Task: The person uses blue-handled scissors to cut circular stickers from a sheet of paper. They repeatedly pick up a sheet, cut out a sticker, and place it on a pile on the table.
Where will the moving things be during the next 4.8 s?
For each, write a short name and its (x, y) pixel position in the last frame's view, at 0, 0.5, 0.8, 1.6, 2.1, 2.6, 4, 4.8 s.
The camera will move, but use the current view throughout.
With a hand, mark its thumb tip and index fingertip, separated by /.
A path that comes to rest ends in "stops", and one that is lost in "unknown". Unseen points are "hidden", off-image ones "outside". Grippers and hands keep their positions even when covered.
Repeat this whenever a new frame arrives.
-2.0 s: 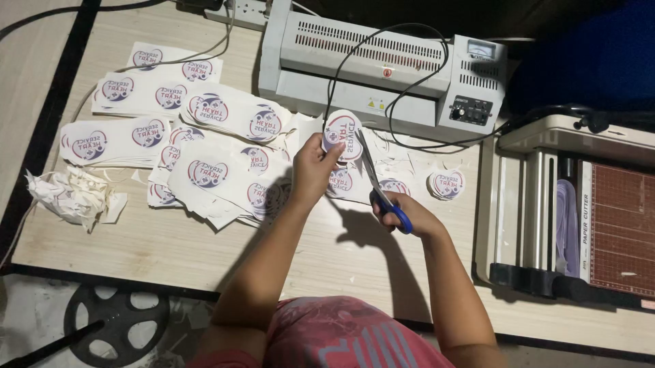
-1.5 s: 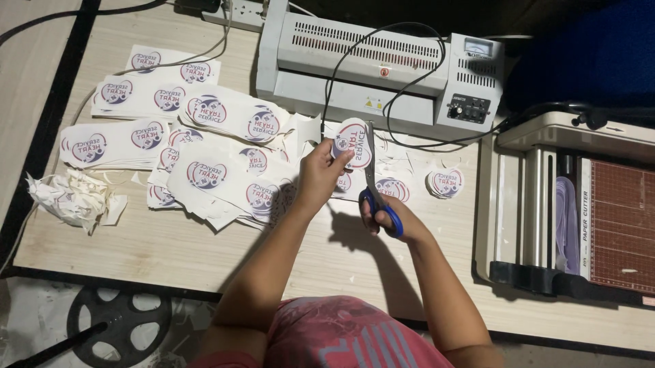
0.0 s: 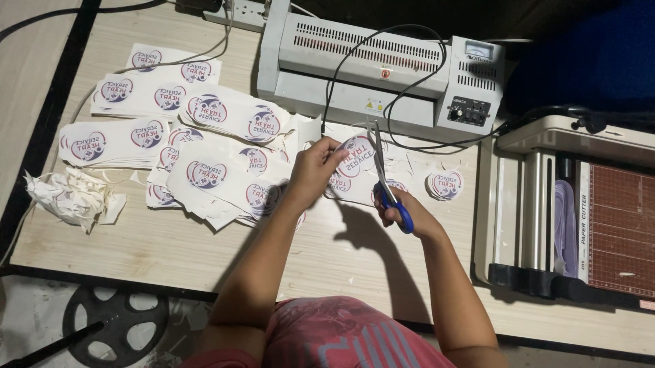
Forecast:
blue-handled scissors: (386, 189) (388, 192) (388, 193) (388, 190) (389, 188) (387, 187) (440, 182) (478, 209)
round Heart Service sticker: (355, 156) (348, 154) (348, 159) (348, 147) (348, 156) (349, 159) (416, 177) (473, 186)
left hand: (346, 152)/(344, 154) (337, 144)/(336, 140) (341, 148)/(341, 145) (338, 148)/(333, 139) (338, 149)/(340, 135) (342, 148)/(343, 133) (436, 202)/(436, 182) (450, 207)/(462, 197)
right hand: (391, 215)/(376, 205) (382, 220)/(385, 211) (394, 224)/(384, 212) (385, 215)/(385, 207) (397, 212)/(382, 202) (388, 216)/(383, 204) (415, 190)/(421, 191) (462, 203)/(461, 210)

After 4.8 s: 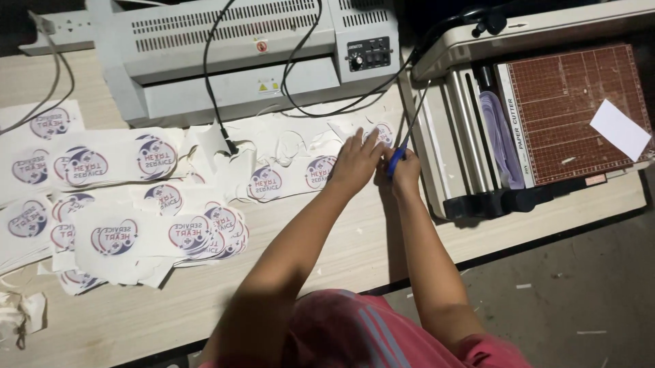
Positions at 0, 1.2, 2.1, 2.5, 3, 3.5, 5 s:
blue-handled scissors: (403, 146) (284, 166) (287, 201) (284, 193) (291, 186) (284, 189) (304, 180)
round Heart Service sticker: (379, 136) (360, 143) stops
round Heart Service sticker: (265, 183) (263, 186) (243, 135) (252, 135) (253, 134) (262, 138) (255, 149)
white paper strip with Heart Service print: (307, 176) (316, 173) (235, 75) (242, 72) (239, 80) (228, 77) (266, 93)
left hand: (373, 158)/(382, 143) (267, 195)/(247, 170) (226, 149)/(225, 147) (234, 151)/(233, 147) (235, 150)/(234, 145) (250, 161)/(250, 153) (234, 167)/(240, 154)
right hand: (386, 147)/(388, 153) (296, 183)/(293, 172) (292, 231)/(277, 210) (289, 223)/(277, 207) (291, 221)/(290, 202) (292, 222)/(277, 209) (303, 216)/(303, 192)

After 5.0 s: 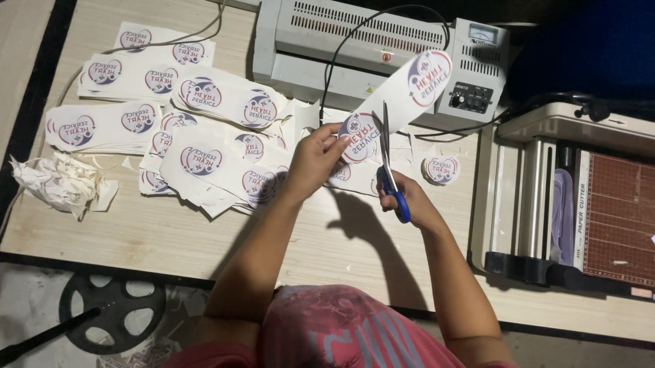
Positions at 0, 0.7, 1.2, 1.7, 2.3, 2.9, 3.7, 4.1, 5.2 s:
blue-handled scissors: (390, 176) (386, 173) (383, 176) (381, 175) (385, 172) (380, 169) (377, 179) (381, 177) (397, 170)
round Heart Service sticker: (358, 136) (352, 138) (349, 138) (345, 137) (358, 131) (355, 130) (343, 133) (352, 149) (367, 169)
white paper strip with Heart Service print: (411, 90) (417, 120) (410, 124) (407, 139) (402, 137) (399, 137) (345, 106) (335, 96) (344, 114)
left hand: (348, 139)/(354, 132) (343, 135)/(347, 125) (339, 132)/(345, 121) (337, 126)/(344, 114) (354, 138)/(356, 141) (354, 136)/(354, 137) (335, 130)/(338, 130) (347, 136)/(346, 143) (360, 161)/(358, 161)
right hand: (381, 203)/(379, 188) (380, 203)/(379, 190) (385, 204)/(374, 192) (373, 204)/(375, 194) (382, 201)/(372, 188) (373, 196)/(370, 189) (370, 204)/(368, 199) (385, 208)/(371, 193) (380, 189)/(385, 182)

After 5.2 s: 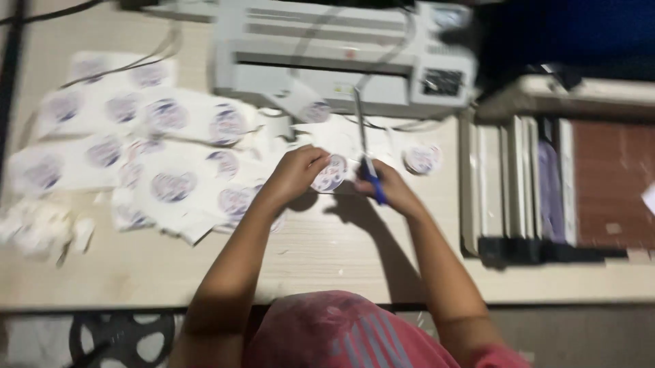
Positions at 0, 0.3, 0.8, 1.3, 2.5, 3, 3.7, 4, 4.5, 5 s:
blue-handled scissors: (368, 164) (419, 165) (455, 155) (459, 157) (352, 169) (370, 151) (360, 175) (341, 179) (352, 169) (353, 169)
round Heart Service sticker: (330, 172) (401, 169) (444, 153) (442, 151) (425, 157) stops
white paper strip with Heart Service print: (305, 106) (305, 106) (305, 106) (305, 106) (298, 110) (329, 127) (318, 103) (325, 102) (335, 101) (336, 105)
left hand: (329, 162)/(327, 161) (386, 167)/(385, 155) (429, 164)/(432, 154) (420, 160)/(423, 150) (312, 118)/(323, 101) (316, 130)/(311, 125) (304, 129)/(305, 126) (312, 127)/(315, 123) (335, 131)/(336, 130) (332, 133)/(333, 131)
right hand: (354, 186)/(359, 177) (401, 171)/(408, 173) (451, 174)/(458, 165) (455, 170)/(463, 157) (358, 183)/(360, 174) (345, 163)/(352, 157) (352, 191)/(344, 174) (345, 206)/(323, 188) (357, 195)/(330, 179) (350, 194)/(340, 187)

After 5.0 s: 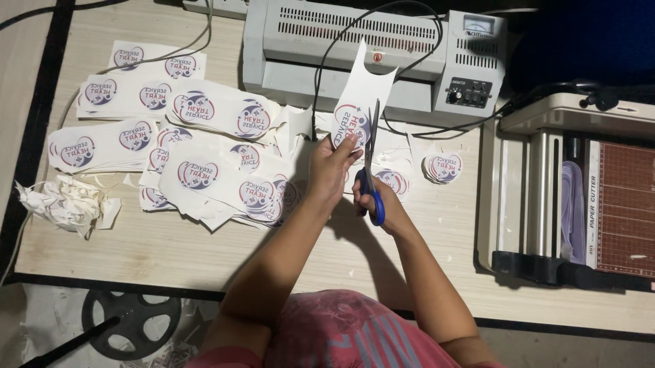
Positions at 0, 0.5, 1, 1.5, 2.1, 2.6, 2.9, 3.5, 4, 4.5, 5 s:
blue-handled scissors: (369, 174) (370, 178) (374, 177) (374, 179) (381, 182) (384, 181) (377, 181) (370, 184) (367, 184) (372, 144) (385, 130)
white paper strip with Heart Service print: (358, 110) (357, 110) (367, 122) (361, 133) (354, 142) (353, 140) (347, 143) (332, 132) (333, 126) (332, 143) (341, 129)
left hand: (352, 137)/(353, 135) (344, 134)/(346, 133) (353, 143)/(352, 151) (345, 145)/(349, 146) (344, 144)/(348, 145) (341, 137)/(344, 136) (335, 141)/(339, 140) (321, 123)/(326, 108) (322, 115)/(327, 103) (328, 125)/(335, 114) (342, 136)/(346, 133)
right hand: (364, 199)/(355, 190) (356, 200)/(358, 194) (368, 199)/(360, 191) (366, 204)/(362, 194) (373, 206)/(369, 196) (374, 207)/(374, 199) (371, 209)/(365, 198) (358, 206)/(361, 200) (355, 205)/(362, 202) (351, 165)/(354, 159) (355, 148)/(363, 143)

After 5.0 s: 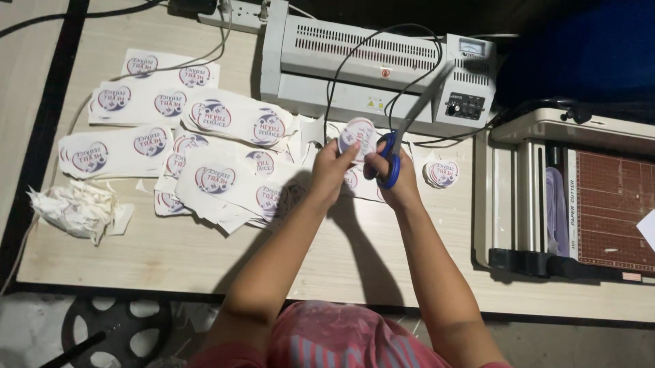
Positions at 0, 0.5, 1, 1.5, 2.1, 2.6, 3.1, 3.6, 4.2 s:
blue-handled scissors: (399, 140) (376, 182) (381, 170) (383, 159) (380, 167) (368, 174) (375, 171) (386, 174) (383, 172)
white paper strip with Heart Service print: (357, 138) (354, 124) (357, 112) (357, 104) (356, 113) (360, 130) (366, 135) (368, 141) (357, 135)
left hand: (357, 145)/(360, 142) (353, 128)/(357, 121) (358, 114)/(361, 108) (358, 107)/(362, 100) (356, 115)/(361, 110) (359, 131)/(364, 127) (366, 137)/(370, 135) (369, 141)/(373, 138) (359, 136)/(363, 134)
right hand: (371, 156)/(378, 152) (384, 211)/(360, 197) (389, 195)/(365, 188) (390, 186)/(370, 181) (378, 191)/(372, 188) (371, 194)/(355, 197) (376, 192)/(362, 195) (386, 197)/(375, 194) (380, 193)/(377, 191)

